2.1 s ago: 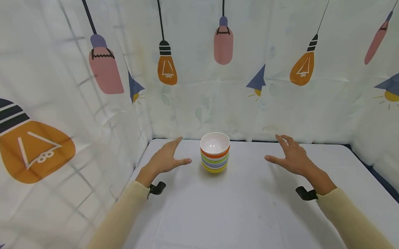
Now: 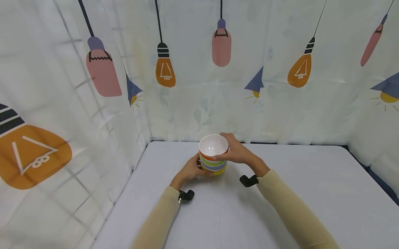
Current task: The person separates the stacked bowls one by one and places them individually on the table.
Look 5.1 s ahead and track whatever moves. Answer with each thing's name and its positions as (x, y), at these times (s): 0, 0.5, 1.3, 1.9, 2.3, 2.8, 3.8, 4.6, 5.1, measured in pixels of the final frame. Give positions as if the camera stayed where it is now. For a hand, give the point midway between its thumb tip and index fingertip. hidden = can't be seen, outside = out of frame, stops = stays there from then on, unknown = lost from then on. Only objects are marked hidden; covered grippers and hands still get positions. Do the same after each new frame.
cream white bowl: (213, 145) (214, 145) (213, 145) (216, 142) (222, 140) (234, 141) (258, 144) (267, 151) (277, 153)
right hand: (211, 146) (210, 145) (210, 145) (211, 143) (217, 141) (231, 142) (255, 145) (264, 151) (276, 153)

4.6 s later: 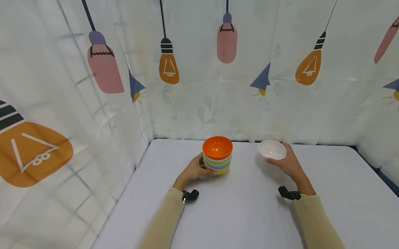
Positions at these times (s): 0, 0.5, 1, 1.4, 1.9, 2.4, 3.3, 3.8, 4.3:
cream white bowl: (272, 151) (283, 153) (292, 154) (294, 154) (295, 153) (297, 150) stops
right hand: (270, 151) (281, 153) (291, 156) (294, 156) (295, 154) (297, 151) (299, 149) (299, 151) (299, 152)

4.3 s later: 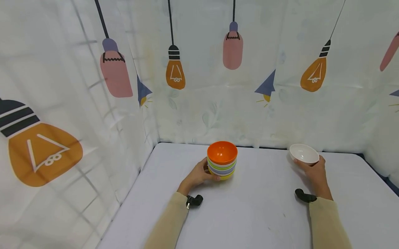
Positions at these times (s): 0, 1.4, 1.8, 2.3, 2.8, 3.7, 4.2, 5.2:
right hand: (304, 158) (269, 140) (240, 150) (226, 156) (221, 156) (217, 153) (217, 153) (223, 148)

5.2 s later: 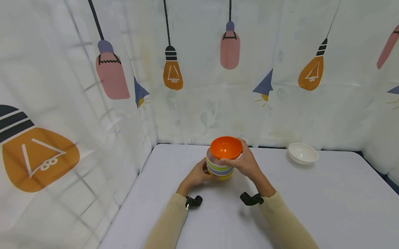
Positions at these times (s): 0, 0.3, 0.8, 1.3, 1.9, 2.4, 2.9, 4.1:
orange bowl: (226, 148) (232, 144) (243, 140) (252, 139) (261, 139) (264, 141) (266, 144) (271, 152)
right hand: (221, 149) (228, 145) (238, 141) (248, 139) (257, 139) (261, 141) (262, 144) (268, 154)

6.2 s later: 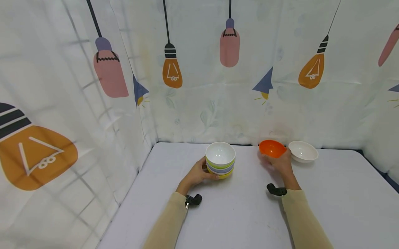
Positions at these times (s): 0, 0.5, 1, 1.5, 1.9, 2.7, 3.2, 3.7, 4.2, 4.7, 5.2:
white bowl: (220, 153) (220, 153) (220, 153) (220, 153) (220, 153) (220, 153) (221, 152) (224, 150) (228, 147) (231, 145) (239, 141)
right hand: (271, 152) (269, 144) (242, 144) (222, 155) (219, 156) (216, 155) (217, 155) (221, 151) (225, 149) (227, 147) (236, 142)

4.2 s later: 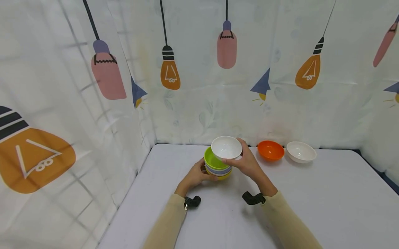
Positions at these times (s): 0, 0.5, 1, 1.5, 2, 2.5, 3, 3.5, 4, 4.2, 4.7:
white bowl: (226, 148) (229, 146) (238, 142) (242, 143) (242, 149) (242, 152) (242, 153) (242, 152) stops
right hand: (223, 150) (225, 148) (234, 143) (238, 146) (237, 151) (237, 155) stops

